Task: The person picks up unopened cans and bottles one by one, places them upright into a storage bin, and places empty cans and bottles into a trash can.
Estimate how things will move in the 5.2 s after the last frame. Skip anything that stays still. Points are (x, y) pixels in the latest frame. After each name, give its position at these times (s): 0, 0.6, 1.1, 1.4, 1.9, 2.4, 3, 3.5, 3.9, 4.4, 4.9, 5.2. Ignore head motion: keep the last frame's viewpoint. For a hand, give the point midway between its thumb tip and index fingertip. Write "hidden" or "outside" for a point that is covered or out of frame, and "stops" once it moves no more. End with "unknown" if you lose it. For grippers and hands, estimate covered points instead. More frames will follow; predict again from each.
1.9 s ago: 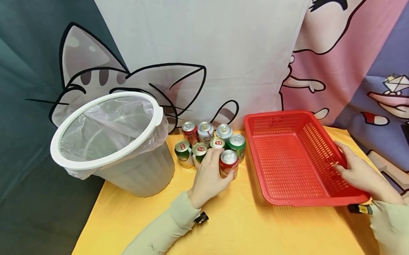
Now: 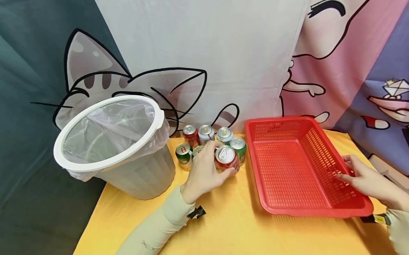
red cola can: (226, 159) (239, 138) (261, 130) (263, 134) (262, 136) (265, 138) (265, 138) (260, 141) stops
left hand: (228, 157) (242, 129) (261, 126) (262, 129) (261, 134) (264, 135) (263, 136) (253, 138) (240, 141) (239, 145) (239, 152) (238, 156)
right hand: (338, 168) (336, 170) (328, 161) stops

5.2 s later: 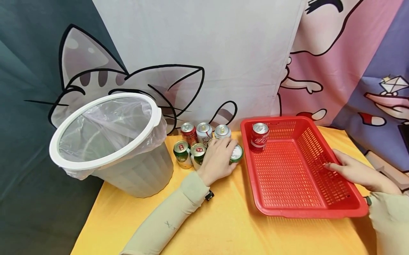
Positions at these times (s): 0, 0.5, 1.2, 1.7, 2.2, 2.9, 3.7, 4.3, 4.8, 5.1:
green soda can: (236, 154) (235, 158) (234, 148) (252, 130) (267, 124) (274, 131) (272, 142) stops
red plastic basket: (296, 166) (294, 166) (290, 164) (288, 164) (287, 166) (286, 173) (287, 177) stops
left hand: (236, 154) (236, 157) (235, 146) (253, 128) (270, 122) (276, 128) (275, 136) (274, 138) (274, 137) (272, 133)
right hand: (325, 160) (325, 159) (321, 158) (317, 159) (316, 159) (316, 166) stops

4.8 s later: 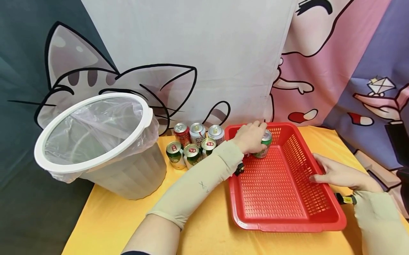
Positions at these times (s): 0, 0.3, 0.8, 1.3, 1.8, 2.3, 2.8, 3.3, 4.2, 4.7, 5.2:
left hand: (267, 137) (264, 133) (253, 130) (230, 134) (206, 140) (194, 147) (194, 150) (194, 151) (195, 157) (198, 160) (198, 162)
right hand: (307, 169) (308, 168) (307, 168) (306, 164) (304, 157) stops

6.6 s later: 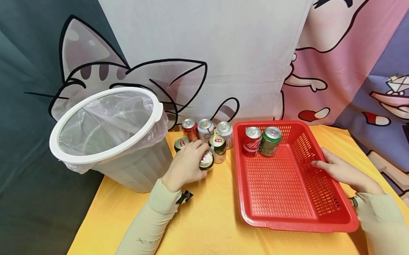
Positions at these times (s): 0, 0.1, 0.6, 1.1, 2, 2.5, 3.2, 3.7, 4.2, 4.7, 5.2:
green and gold beer can: (206, 160) (206, 160) (209, 162) (211, 162) (224, 149) (245, 149) (252, 155) (254, 156) stops
left hand: (207, 161) (207, 161) (209, 162) (212, 162) (228, 148) (249, 148) (256, 153) (256, 155) (257, 153) (256, 152) (251, 150)

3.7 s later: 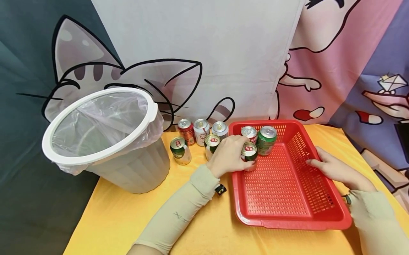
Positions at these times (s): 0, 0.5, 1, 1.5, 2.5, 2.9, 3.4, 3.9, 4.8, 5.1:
left hand: (252, 154) (253, 152) (252, 152) (246, 150) (215, 140) (214, 140) (214, 141) (214, 142) (215, 141) (215, 139)

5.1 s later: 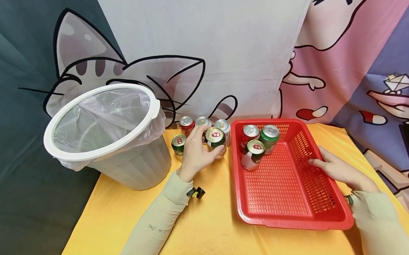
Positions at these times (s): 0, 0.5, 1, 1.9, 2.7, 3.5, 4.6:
green and gold beer can: (215, 141) (219, 140) (239, 144) (278, 152) (287, 181) (287, 181) (288, 203)
left hand: (217, 137) (220, 136) (243, 142) (282, 154) (280, 148) (297, 183) (290, 200)

